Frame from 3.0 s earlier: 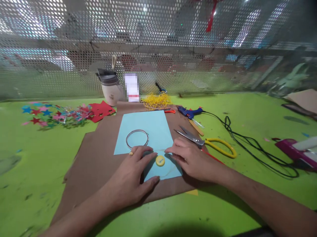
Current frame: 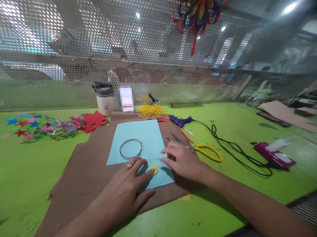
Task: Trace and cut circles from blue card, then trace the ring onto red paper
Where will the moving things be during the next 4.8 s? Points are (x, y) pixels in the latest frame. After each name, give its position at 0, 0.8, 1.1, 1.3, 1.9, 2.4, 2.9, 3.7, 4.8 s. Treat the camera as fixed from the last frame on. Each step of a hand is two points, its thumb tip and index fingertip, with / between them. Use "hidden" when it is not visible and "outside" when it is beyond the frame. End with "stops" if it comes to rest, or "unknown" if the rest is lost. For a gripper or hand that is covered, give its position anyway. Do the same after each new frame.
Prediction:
mustard-yellow marker pen: (187, 135) (194, 126) (191, 143) (176, 155) (166, 159) (175, 148) (169, 154) (153, 158) (160, 154)
left hand: (150, 188)/(157, 172) (154, 192)/(155, 172) (155, 193)/(156, 171) (154, 192)/(156, 171) (153, 194)/(156, 172) (153, 194)/(155, 174) (152, 192)/(155, 176) (152, 199)/(152, 180) (150, 194)/(153, 175)
right hand: (163, 157)/(162, 154) (195, 129)/(190, 128) (191, 157)/(186, 142) (174, 161)/(168, 158) (167, 169)/(157, 166) (174, 154)/(167, 143) (162, 155)/(165, 158) (146, 158)/(149, 161) (152, 154)/(157, 157)

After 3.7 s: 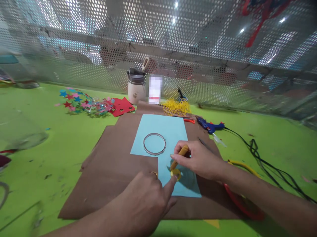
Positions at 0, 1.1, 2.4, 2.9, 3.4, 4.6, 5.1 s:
mustard-yellow marker pen: (179, 158) (187, 156) (188, 156) (206, 154) (203, 159) (208, 156) (200, 156)
left hand: (172, 202)/(173, 181) (171, 197)/(174, 176) (169, 191)/(175, 175) (169, 191)/(176, 175) (165, 195)/(176, 174) (168, 198)/(176, 175) (171, 197)/(176, 175)
right hand: (172, 157)/(175, 161) (180, 154)/(185, 159) (182, 154)/(186, 157) (200, 154)/(192, 148) (200, 166)/(192, 160) (204, 160)/(196, 150) (194, 154)/(193, 160)

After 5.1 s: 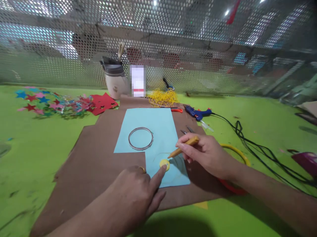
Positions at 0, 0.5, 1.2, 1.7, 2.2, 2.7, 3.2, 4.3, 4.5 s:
mustard-yellow marker pen: (184, 147) (176, 148) (170, 148) (164, 149) (167, 145) (176, 148) (184, 155) (184, 170) (197, 164)
left hand: (160, 190)/(165, 168) (159, 190)/(164, 168) (159, 190)/(165, 168) (155, 189)/(163, 171) (158, 190)/(164, 169) (155, 187)/(164, 168) (153, 189)/(165, 166) stops
right hand: (178, 145)/(178, 151) (170, 147)/(172, 153) (164, 144)/(168, 152) (158, 144)/(164, 152) (161, 143)/(166, 148) (170, 142)/(174, 150) (179, 151)/(183, 160) (179, 166)/(179, 172) (191, 158)/(191, 166)

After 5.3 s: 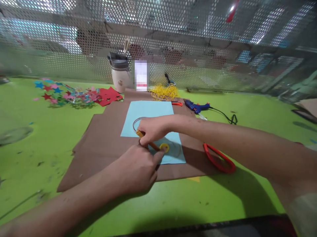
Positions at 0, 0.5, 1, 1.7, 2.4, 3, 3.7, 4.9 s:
mustard-yellow marker pen: (148, 140) (147, 142) (148, 142) (147, 143) (149, 140) (151, 138) (153, 135) (163, 129)
left hand: (152, 166)/(163, 149) (152, 164)/(164, 148) (153, 164)/(164, 148) (153, 168)/(164, 148) (154, 167)/(164, 148) (154, 169)/(165, 148) (153, 171)/(164, 151) (153, 172)/(165, 148)
right hand: (144, 143)/(148, 142) (142, 145)/(149, 144) (144, 149)/(150, 146) (144, 149)/(150, 145) (144, 146)/(154, 145) (146, 141)/(152, 140) (146, 135)/(154, 135) (155, 128)/(162, 128)

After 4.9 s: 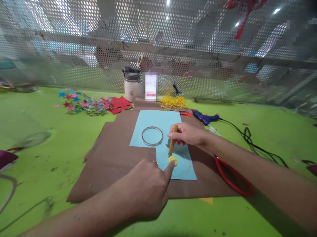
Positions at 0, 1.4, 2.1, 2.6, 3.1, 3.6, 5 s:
mustard-yellow marker pen: (173, 140) (166, 144) (167, 142) (167, 144) (167, 146) (169, 143) (193, 150)
left hand: (163, 187)/(174, 160) (160, 187)/(173, 166) (160, 187)/(175, 162) (161, 187)/(173, 166) (161, 187)/(172, 167) (161, 186)/(174, 161) (163, 182)/(174, 160)
right hand: (166, 138)/(173, 138) (162, 147)/(165, 146) (163, 144)/(166, 144) (163, 145)/(166, 146) (168, 149)/(165, 149) (170, 145)/(169, 144) (189, 150)/(192, 151)

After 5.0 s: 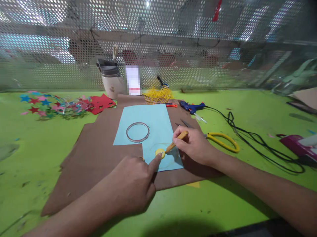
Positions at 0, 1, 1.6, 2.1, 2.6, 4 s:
yellow round button: (160, 153) (160, 155) (135, 135) (133, 148) (101, 131) (105, 134)
mustard-yellow marker pen: (176, 142) (188, 130) (195, 129) (195, 138) (200, 122) (219, 112)
left hand: (149, 178)/(160, 154) (157, 159)/(162, 143) (139, 139)/(139, 131) (137, 148)/(141, 146) (110, 129)/(112, 128) (105, 129)/(105, 122)
right hand: (173, 142)/(176, 143) (185, 130)/(179, 127) (197, 123)/(188, 128) (194, 129)/(194, 138) (198, 121)/(191, 123) (210, 113)/(209, 111)

